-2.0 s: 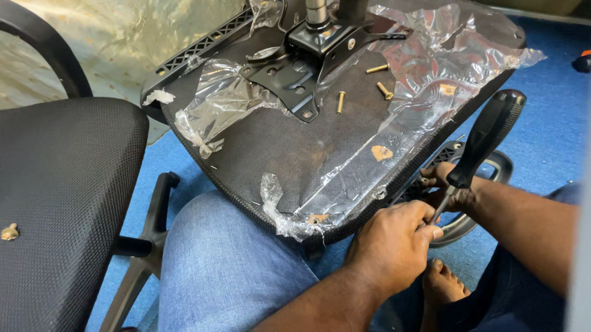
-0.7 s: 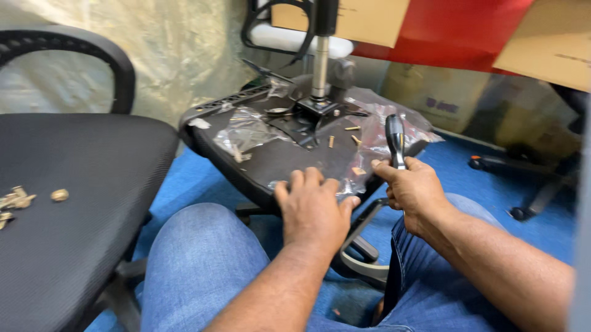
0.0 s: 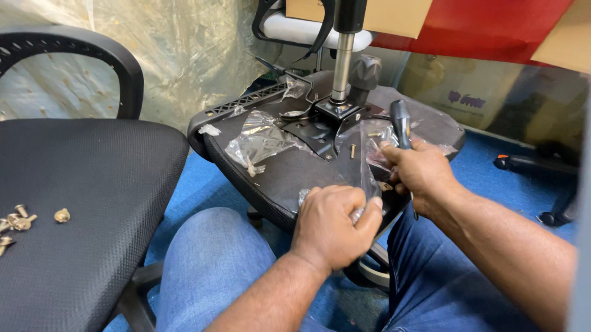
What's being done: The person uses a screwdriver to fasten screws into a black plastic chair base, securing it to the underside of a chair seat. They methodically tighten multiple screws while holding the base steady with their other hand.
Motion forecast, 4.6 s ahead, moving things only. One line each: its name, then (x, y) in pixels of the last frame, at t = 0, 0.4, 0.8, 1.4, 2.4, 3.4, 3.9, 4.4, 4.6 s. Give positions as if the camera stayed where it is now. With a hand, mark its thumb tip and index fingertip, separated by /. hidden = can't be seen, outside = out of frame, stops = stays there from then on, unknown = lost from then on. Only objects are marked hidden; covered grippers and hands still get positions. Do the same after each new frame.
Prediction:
black-handled screwdriver: (404, 138) (436, 128) (414, 124) (327, 112) (348, 170) stops
clear plastic wrap: (371, 157) (382, 151) (372, 148) (315, 150) (352, 137) stops
left hand: (379, 203)/(353, 221) (370, 191)/(348, 206) (358, 179)/(347, 195) (313, 128)/(331, 137) (346, 182)/(339, 162) (344, 184)/(337, 164) stops
right hand: (384, 145)/(390, 157) (413, 129)/(416, 134) (396, 137)/(398, 137) (318, 150)/(319, 138) (371, 151)/(378, 146) (378, 143)/(382, 140) (362, 149)/(367, 140) (361, 142)/(358, 135) (352, 157)/(351, 147)

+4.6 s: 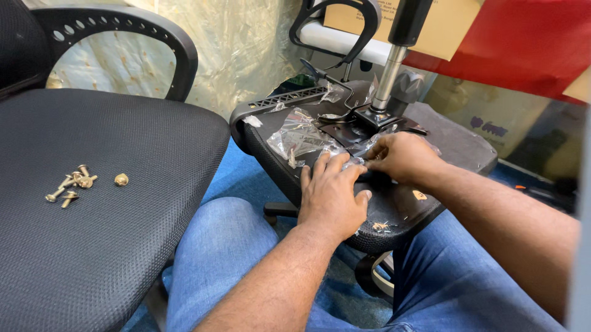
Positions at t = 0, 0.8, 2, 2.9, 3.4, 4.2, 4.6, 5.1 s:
black-handled screwdriver: (371, 177) hidden hidden (364, 184) (370, 181) (415, 175) (425, 178) (403, 169)
black chair seat with armrest: (365, 155) (365, 155) (365, 155) (365, 155) (370, 158) (390, 144) (392, 143) (386, 143)
chair base with gas lift and metal mounting plate: (372, 124) (372, 124) (372, 124) (371, 129) (439, 129) (547, 183) (523, 170) (536, 158)
clear plastic wrap: (351, 149) (351, 149) (351, 149) (356, 177) (355, 156) (386, 157) (390, 156) (381, 155)
left hand: (367, 197)/(361, 171) (278, 132)/(298, 136) (238, 142)/(235, 131) (367, 197)/(349, 179) (371, 193)/(351, 172) (413, 187)/(390, 170) (424, 195)/(401, 177) (405, 186)/(386, 169)
right hand: (373, 167)/(373, 158) (305, 141)/(297, 135) (298, 121)/(300, 109) (376, 82)/(376, 98) (493, 61)/(476, 86) (543, 170)/(534, 161) (533, 167)/(499, 162) (544, 154)/(519, 168)

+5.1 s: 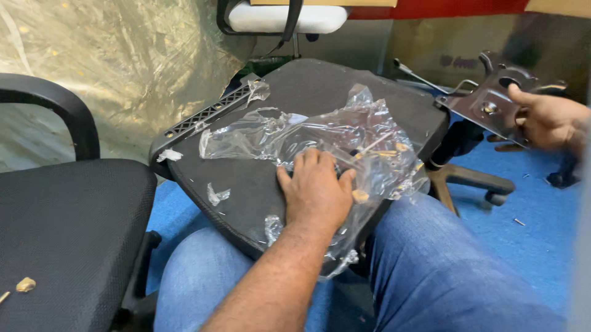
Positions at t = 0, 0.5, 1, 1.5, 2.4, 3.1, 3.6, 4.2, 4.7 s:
black-handled screwdriver: (347, 158) (345, 174) (342, 193) (247, 168) (210, 177) (241, 172) (269, 173) (308, 147) (334, 170)
black chair seat with armrest: (300, 148) (285, 154) (280, 166) (268, 171) (268, 171) (268, 171) (268, 169) (258, 168) (273, 167)
chair base with gas lift and metal mounting plate: (499, 100) (510, 85) stops
clear plastic wrap: (328, 143) (326, 137) (302, 148) (315, 142) (303, 203) (272, 190) (319, 196) (468, 159) hidden
left hand: (352, 176)/(330, 161) (342, 179)/(322, 165) (322, 185)/(300, 175) (250, 165)/(242, 172) (216, 178)/(210, 176) (257, 176)/(255, 178) (287, 187)/(269, 179) (325, 162)/(303, 148) (341, 187)/(321, 153)
right hand: (513, 87)/(492, 108) (447, 116)/(469, 104) (336, 189)/(334, 173) (375, 103)/(367, 119) (333, 142)/(343, 146) (281, 196)/(268, 189) (318, 152)/(315, 153) (470, 102)/(554, 79) (330, 190)/(330, 148)

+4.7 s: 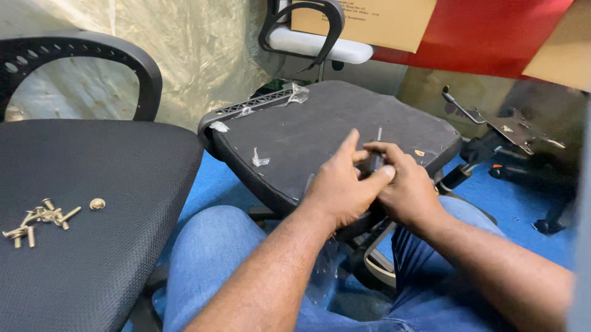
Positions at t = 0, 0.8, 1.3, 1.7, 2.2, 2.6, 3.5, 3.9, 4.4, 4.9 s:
black-handled screwdriver: (373, 161) (380, 168) (420, 155) (422, 148) (418, 159) (379, 103) (315, 101) stops
black chair seat with armrest: (332, 146) (338, 147) (353, 158) (352, 152) (337, 151) (340, 149) (325, 135) stops
brass armrest screw: hidden hidden (295, 171) (295, 171) (295, 171) (295, 171) (286, 152) stops
left hand: (382, 172)/(364, 146) (368, 206)/(334, 193) (268, 153)/(246, 150) (350, 196)/(336, 203) (265, 158)/(240, 164) (305, 202)/(280, 173) (291, 189)/(286, 162) (299, 182)/(287, 163) (300, 185)/(287, 162) (298, 180)/(287, 161)
right hand: (365, 179)/(370, 144) (363, 178)/(382, 154) (401, 161)/(418, 139) (397, 152)/(411, 134) (402, 163)/(410, 145) (385, 78)/(385, 69) (338, 40)/(314, 88) (322, 39)/(305, 74) (330, 43)/(308, 78) (338, 42)/(313, 78)

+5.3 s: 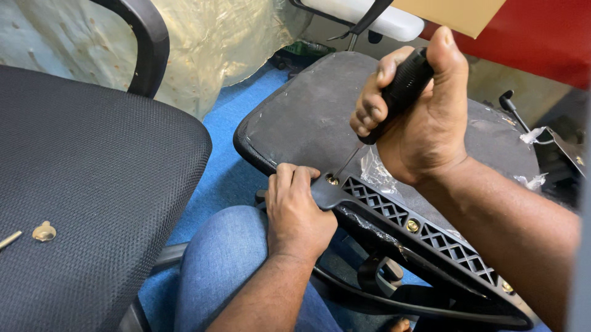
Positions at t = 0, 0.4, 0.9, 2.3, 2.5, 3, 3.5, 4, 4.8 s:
black-handled screwdriver: (386, 113) (389, 113) (360, 115) (364, 107) (366, 110) (357, 102) (368, 106) (362, 108) (370, 108)
right hand: (460, 32)/(392, 90) (465, 38)/(397, 93) (417, 47)/(372, 88) (387, 22)/(367, 50) (389, 29)/(376, 56) (399, 20)/(366, 49) (413, 2)/(373, 48) (419, 21)/(359, 47) (441, 32)/(368, 51)

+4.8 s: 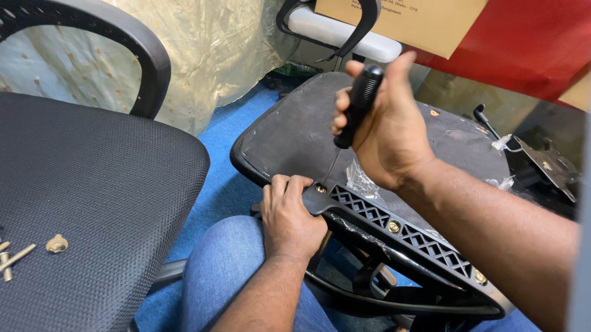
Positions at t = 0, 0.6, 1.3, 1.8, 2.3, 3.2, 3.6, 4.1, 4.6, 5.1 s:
black-handled screwdriver: (354, 120) (453, 163) (438, 177) (430, 174) (445, 167) (436, 160) (437, 165) (438, 178) (437, 175) (447, 165)
brass armrest screw: (393, 227) (393, 227) (388, 239) (393, 234) stops
left hand: (312, 210)/(309, 185) (367, 259)/(381, 220) (378, 281)/(377, 221) (349, 236)/(376, 199) (347, 225)/(379, 203) (346, 227)/(378, 204) (346, 229)/(380, 204) (345, 230)/(379, 205) stops
right hand: (409, 54)/(350, 70) (540, 108)/(459, 121) (500, 115)/(432, 136) (477, 114)/(436, 116) (484, 90)/(453, 129) (492, 91)/(451, 116) (508, 87)/(441, 116) (515, 85)/(446, 131) (530, 103)/(438, 121) (521, 108)/(451, 111)

